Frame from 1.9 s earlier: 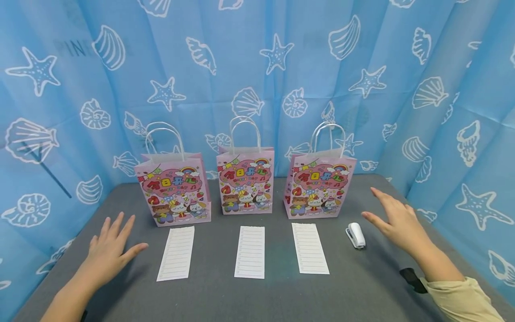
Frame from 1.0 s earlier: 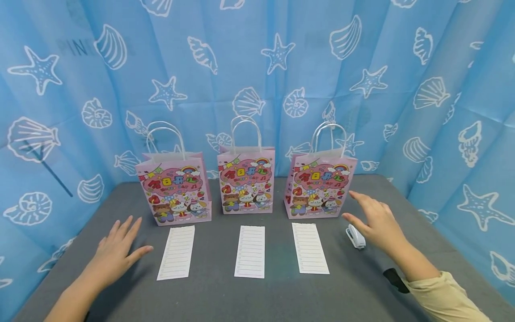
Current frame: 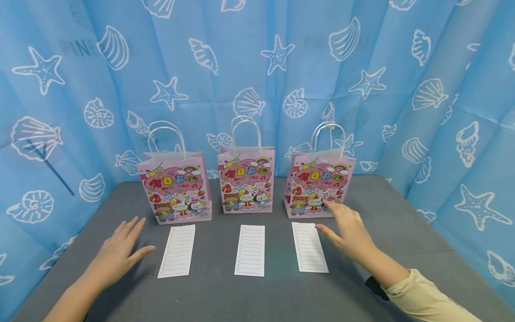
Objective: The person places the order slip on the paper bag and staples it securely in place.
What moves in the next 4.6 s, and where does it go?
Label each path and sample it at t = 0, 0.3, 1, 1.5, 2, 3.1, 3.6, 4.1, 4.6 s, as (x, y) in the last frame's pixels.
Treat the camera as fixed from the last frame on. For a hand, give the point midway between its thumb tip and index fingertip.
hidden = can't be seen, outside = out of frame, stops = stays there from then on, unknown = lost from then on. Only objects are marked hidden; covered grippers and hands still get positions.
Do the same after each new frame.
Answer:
left hand: (155, 234) (157, 235) (166, 236) (168, 239) (172, 240) stops
right hand: (323, 213) (316, 217) (298, 225) (285, 225) (274, 224) (250, 224) (239, 225) (227, 227) (213, 230)

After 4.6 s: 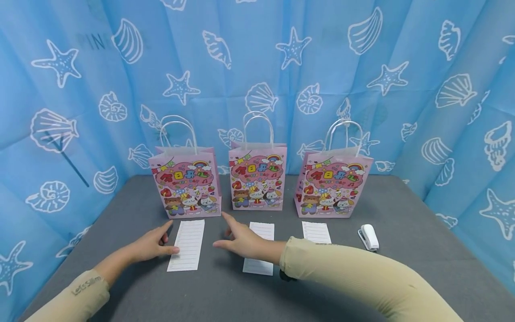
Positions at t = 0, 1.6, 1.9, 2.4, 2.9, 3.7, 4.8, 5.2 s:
white lined order slip: (186, 245) (186, 245) (187, 244) (190, 238) (190, 229) (190, 219) (186, 194) (187, 187)
left hand: (181, 236) (187, 236) (185, 238) (186, 232) (186, 222) (185, 211) (167, 159) (173, 154)
right hand: (223, 227) (203, 241) (204, 241) (208, 226) (206, 212) (206, 201) (202, 180) (202, 174)

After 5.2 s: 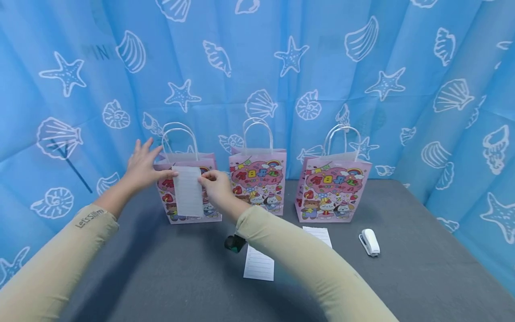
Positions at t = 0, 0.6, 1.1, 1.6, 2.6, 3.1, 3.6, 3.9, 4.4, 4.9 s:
left hand: (174, 160) (179, 163) (182, 165) stops
right hand: (203, 179) (201, 174) (205, 154) (206, 160) (230, 149) (257, 148) (289, 149) (306, 151) (328, 153) (347, 156)

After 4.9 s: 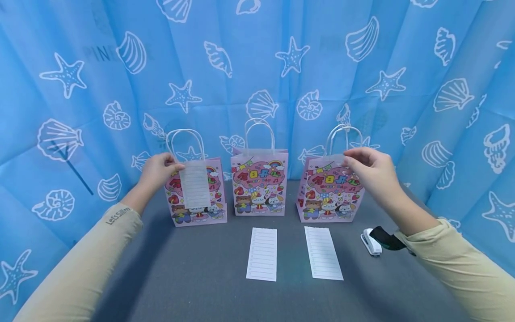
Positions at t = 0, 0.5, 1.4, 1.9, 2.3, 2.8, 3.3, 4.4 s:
small white stapler: (371, 241) (371, 241) (371, 241) (371, 241) (371, 241) (370, 241) hidden (359, 222)
right hand: (350, 156) (365, 168) (369, 201) (377, 216) (382, 226) (381, 238) unknown

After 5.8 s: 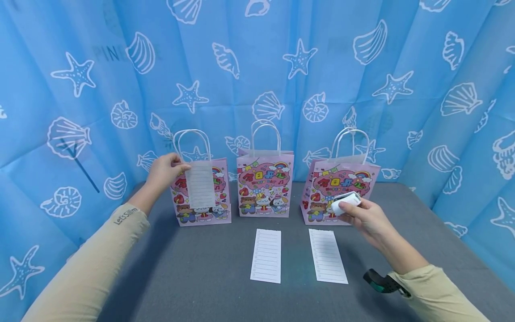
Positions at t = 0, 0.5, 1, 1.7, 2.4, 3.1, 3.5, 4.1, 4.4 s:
small white stapler: (346, 203) (342, 199) (328, 195) (313, 190) (298, 182) (284, 177) (276, 174) (258, 171) (243, 166)
right hand: (345, 197) (344, 189) (329, 190) (315, 189) (300, 180) (286, 177) (278, 175) (259, 171) (245, 166)

